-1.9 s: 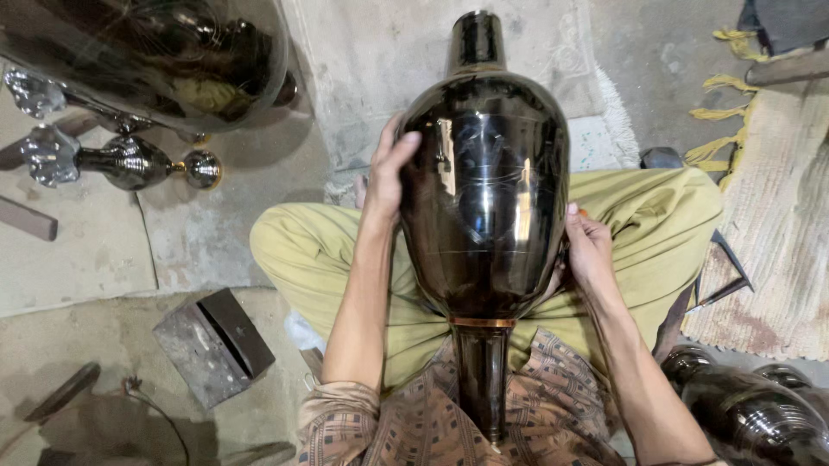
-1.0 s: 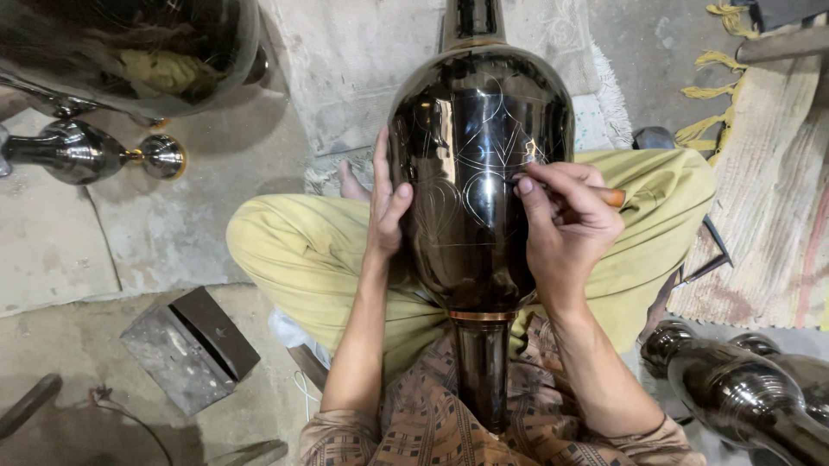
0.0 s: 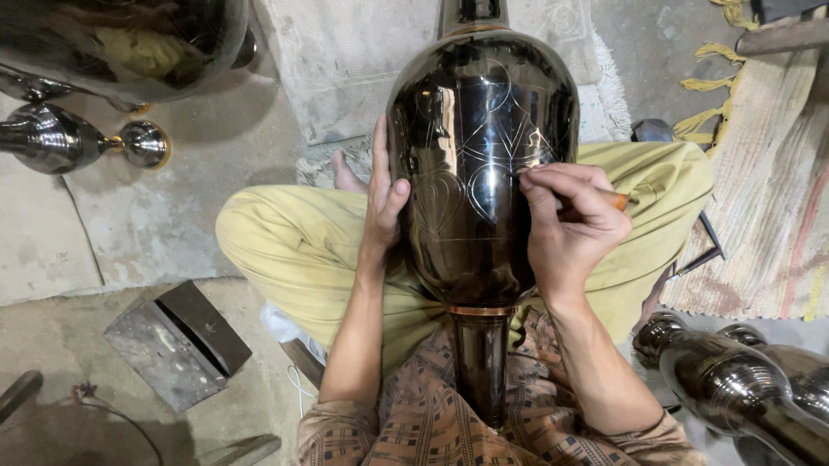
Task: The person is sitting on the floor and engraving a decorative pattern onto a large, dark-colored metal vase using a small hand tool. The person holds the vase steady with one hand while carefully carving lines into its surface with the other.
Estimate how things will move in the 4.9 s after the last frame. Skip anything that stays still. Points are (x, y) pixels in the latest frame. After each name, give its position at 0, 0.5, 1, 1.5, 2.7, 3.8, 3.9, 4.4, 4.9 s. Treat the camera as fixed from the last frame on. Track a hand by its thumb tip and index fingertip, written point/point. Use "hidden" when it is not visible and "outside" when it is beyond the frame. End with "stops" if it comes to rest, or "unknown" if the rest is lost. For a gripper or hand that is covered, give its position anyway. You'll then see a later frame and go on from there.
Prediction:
orange-handled engraving tool: (579, 192) (575, 189) (570, 190) (569, 189) (567, 183) (577, 193) (579, 196) (580, 194) (590, 127)
left hand: (403, 185)/(381, 119) (404, 182)/(379, 119) (401, 183)/(379, 119) (403, 187)/(378, 119) (405, 184)/(387, 127) (415, 179)/(391, 131) (417, 178)/(392, 129) (420, 173)/(398, 126) (419, 173)/(393, 130)
right hand: (525, 177)/(532, 173) (517, 178)/(524, 177) (515, 183)/(520, 182) (516, 187)/(517, 187) (516, 191)/(518, 192) (525, 203)/(530, 209) (527, 208)/(532, 214) (535, 209)/(541, 215) (536, 152)/(544, 132)

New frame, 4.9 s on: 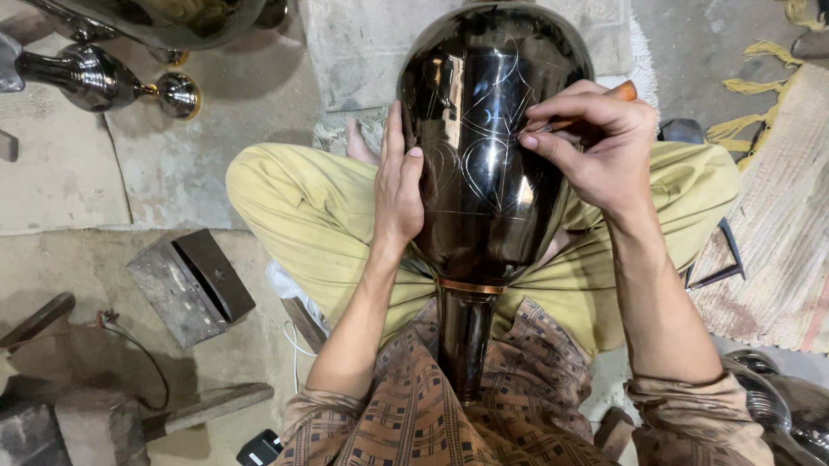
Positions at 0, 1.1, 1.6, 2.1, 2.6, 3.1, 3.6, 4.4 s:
orange-handled engraving tool: (580, 113) (589, 128) (592, 143) (593, 157) (588, 173) (581, 187) (571, 197) (560, 209)
right hand: (524, 136)/(532, 114) (536, 142)/(541, 146) (538, 150)/(544, 152) (534, 153)/(546, 161) (531, 159)/(542, 169) (528, 169)/(537, 180) (518, 177)/(526, 188) (507, 190)/(516, 201)

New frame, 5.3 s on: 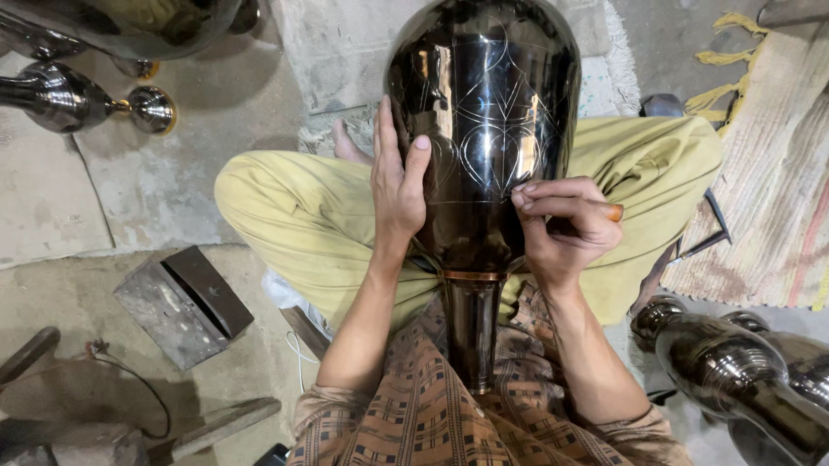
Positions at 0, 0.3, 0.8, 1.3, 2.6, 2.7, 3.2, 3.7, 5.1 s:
large dark engraved metal vase: (478, 138) (482, 140) (480, 134) (478, 135) (481, 139) (483, 138) (490, 144) stops
orange-handled engraving tool: (574, 203) (576, 147) (580, 148) (573, 151) (574, 142) (574, 141) (582, 145) (587, 151) (588, 95)
right hand: (516, 192)/(526, 205) (525, 142)/(532, 144) (524, 135)/(533, 138) (520, 139)/(525, 143) (517, 147)/(521, 152) (518, 147)/(523, 151) (524, 155)/(531, 164) (532, 161)/(538, 171) (536, 121)/(544, 128)

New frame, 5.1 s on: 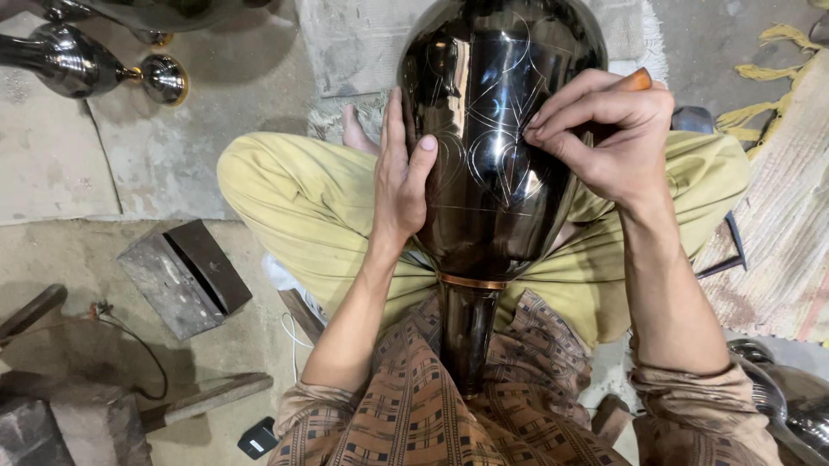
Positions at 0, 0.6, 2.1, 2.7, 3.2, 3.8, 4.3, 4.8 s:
orange-handled engraving tool: (595, 104) (598, 106) (601, 152) (590, 177) (585, 186) (578, 195) (574, 204) (595, 253)
left hand: (429, 138)/(395, 91) (432, 137)/(397, 89) (422, 135)/(389, 87) (421, 134)/(387, 87) (420, 135)/(387, 88) (418, 132)/(385, 85) (420, 133)/(386, 86) (485, 90)/outside
right hand: (536, 126)/(544, 136) (541, 126)/(545, 133) (535, 146)/(548, 150) (529, 160)/(542, 170) (527, 166)/(537, 176) (519, 174)/(529, 184) (516, 180)/(522, 193) (527, 243)/(545, 233)

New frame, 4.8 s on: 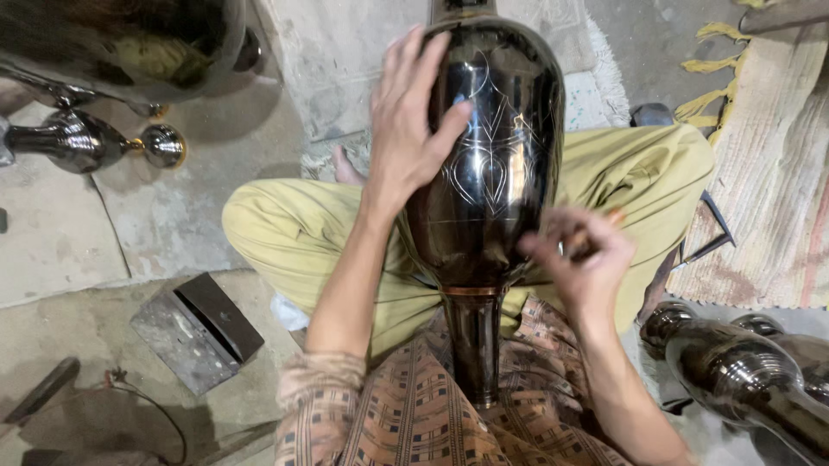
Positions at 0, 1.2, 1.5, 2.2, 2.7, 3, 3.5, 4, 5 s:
large dark engraved metal vase: (478, 163) (473, 146) (462, 127) (466, 121) (464, 118) (464, 118) (463, 117) (462, 117) (468, 119)
orange-handled engraving tool: (587, 233) (590, 149) (563, 138) (558, 141) (555, 140) (555, 135) (550, 137) (550, 135) (544, 225)
left hand: (469, 107)/(437, 37) (448, 74)/(405, 22) (443, 72)/(404, 22) (442, 72)/(403, 22) (440, 70)/(400, 19) (442, 73)/(401, 21) (440, 73)/(401, 21) (442, 74)/(401, 20) (436, 62)/(395, 8)
right hand: (525, 233)/(539, 222) (544, 147)/(565, 124) (517, 129)/(530, 113) (511, 136)/(514, 133) (511, 137)/(512, 130) (510, 131)/(511, 125) (504, 137)/(505, 132) (505, 136)/(506, 133) (502, 214)/(502, 212)

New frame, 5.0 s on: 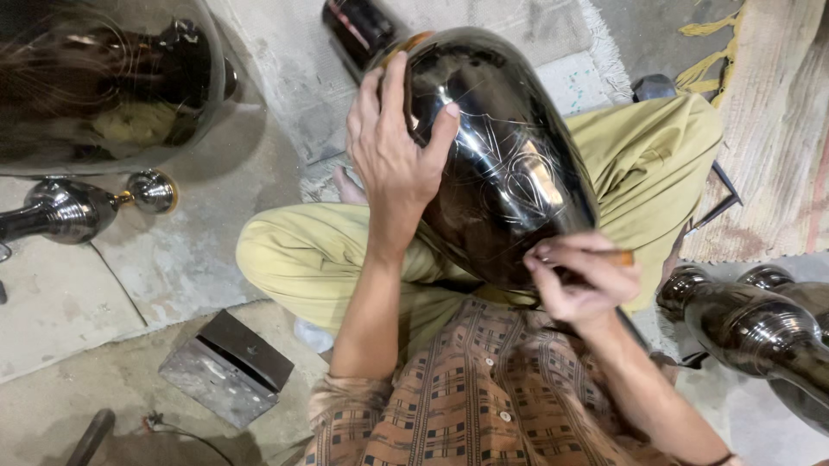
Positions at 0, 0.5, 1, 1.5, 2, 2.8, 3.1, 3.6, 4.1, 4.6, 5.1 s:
large dark engraved metal vase: (492, 160) (475, 156) (474, 150) (474, 148) (473, 149) (470, 148) (468, 147) (469, 147) (474, 180) (495, 199) (495, 191)
orange-handled engraving tool: (587, 258) (572, 189) (574, 184) (574, 183) (567, 183) (565, 183) (561, 183) (563, 182) (648, 214) (645, 255) (662, 241)
left hand: (452, 110)/(399, 57) (440, 111)/(378, 74) (445, 110)/(380, 72) (442, 108)/(379, 69) (444, 109)/(381, 71) (445, 109)/(380, 72) (445, 108)/(381, 71) (446, 107)/(380, 69) (453, 117)/(393, 63) (507, 106)/(478, 41) (531, 107)/(533, 47)
right hand: (540, 250)/(541, 249) (521, 172)/(532, 169) (525, 169)/(527, 169) (521, 167)/(527, 167) (517, 170)/(519, 172) (513, 172)/(516, 173) (510, 174)/(512, 175) (513, 171)/(512, 174) (618, 210)/(632, 206) (622, 256)/(627, 241) (640, 241)/(646, 227)

